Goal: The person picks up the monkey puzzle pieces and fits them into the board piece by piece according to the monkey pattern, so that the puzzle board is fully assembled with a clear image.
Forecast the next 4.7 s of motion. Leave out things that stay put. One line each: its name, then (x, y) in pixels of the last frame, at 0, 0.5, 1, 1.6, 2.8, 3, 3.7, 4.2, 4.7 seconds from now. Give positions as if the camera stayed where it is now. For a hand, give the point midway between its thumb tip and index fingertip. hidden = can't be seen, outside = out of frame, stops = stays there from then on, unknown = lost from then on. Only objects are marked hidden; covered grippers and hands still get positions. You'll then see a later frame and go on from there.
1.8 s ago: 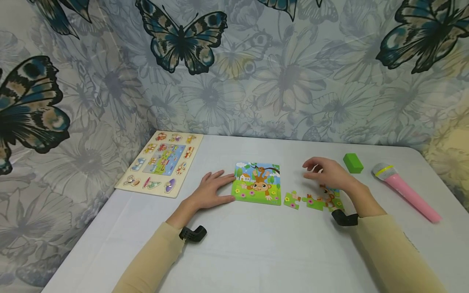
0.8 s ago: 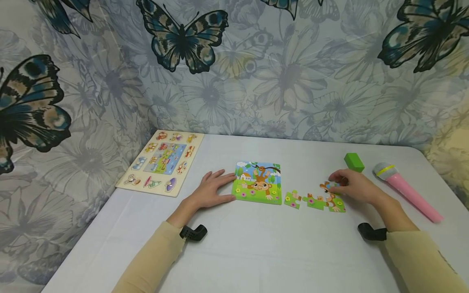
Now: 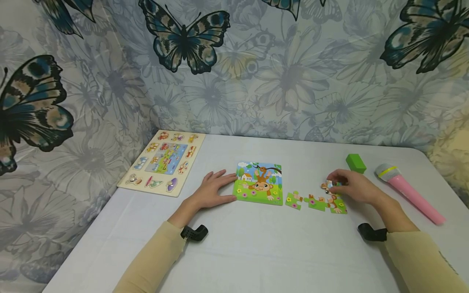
monkey face puzzle piece: (330, 187) (321, 185) (288, 183) (265, 180) (261, 181) stops
right hand: (336, 186) (327, 179) (294, 178) (278, 177) (273, 181) (273, 182) (271, 184) (281, 179) (296, 188)

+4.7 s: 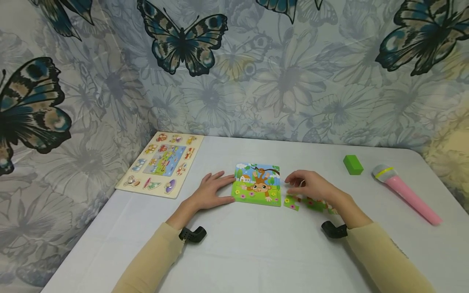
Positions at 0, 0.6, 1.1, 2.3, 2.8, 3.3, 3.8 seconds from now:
green flowered corner puzzle piece: (292, 202) (292, 202) (291, 200) (264, 189) (246, 188) (242, 191) (241, 193)
right hand: (293, 188) (300, 198) (298, 199) (273, 183) (254, 181) (248, 185) (248, 187)

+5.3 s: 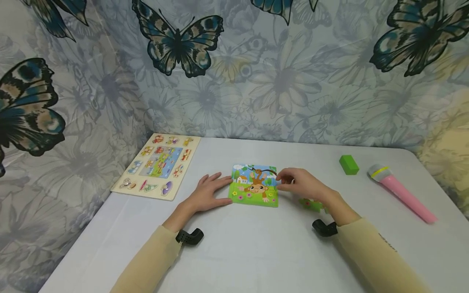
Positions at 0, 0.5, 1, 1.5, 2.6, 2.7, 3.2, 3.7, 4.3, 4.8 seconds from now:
green edge puzzle piece with pink flower: (311, 204) (311, 204) (310, 205) (308, 203) (271, 193) (264, 192) (254, 194) (254, 196) stops
right hand: (284, 186) (308, 194) (314, 205) (312, 202) (275, 187) (270, 187) (257, 188) (255, 193) (255, 195) (277, 187)

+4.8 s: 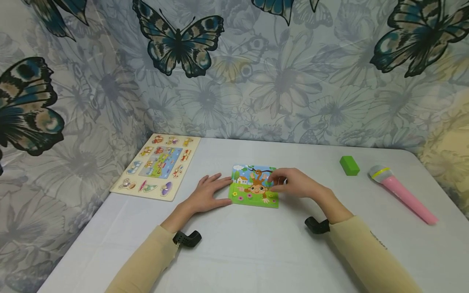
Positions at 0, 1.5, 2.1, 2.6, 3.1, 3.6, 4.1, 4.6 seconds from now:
corner puzzle piece with monkey arm: hidden (332, 206) (332, 207) (303, 200) (274, 195) (269, 196) (270, 198) hidden
right hand: (277, 188) (334, 204) (335, 202) (310, 191) (282, 187) (274, 188) (272, 191) unknown

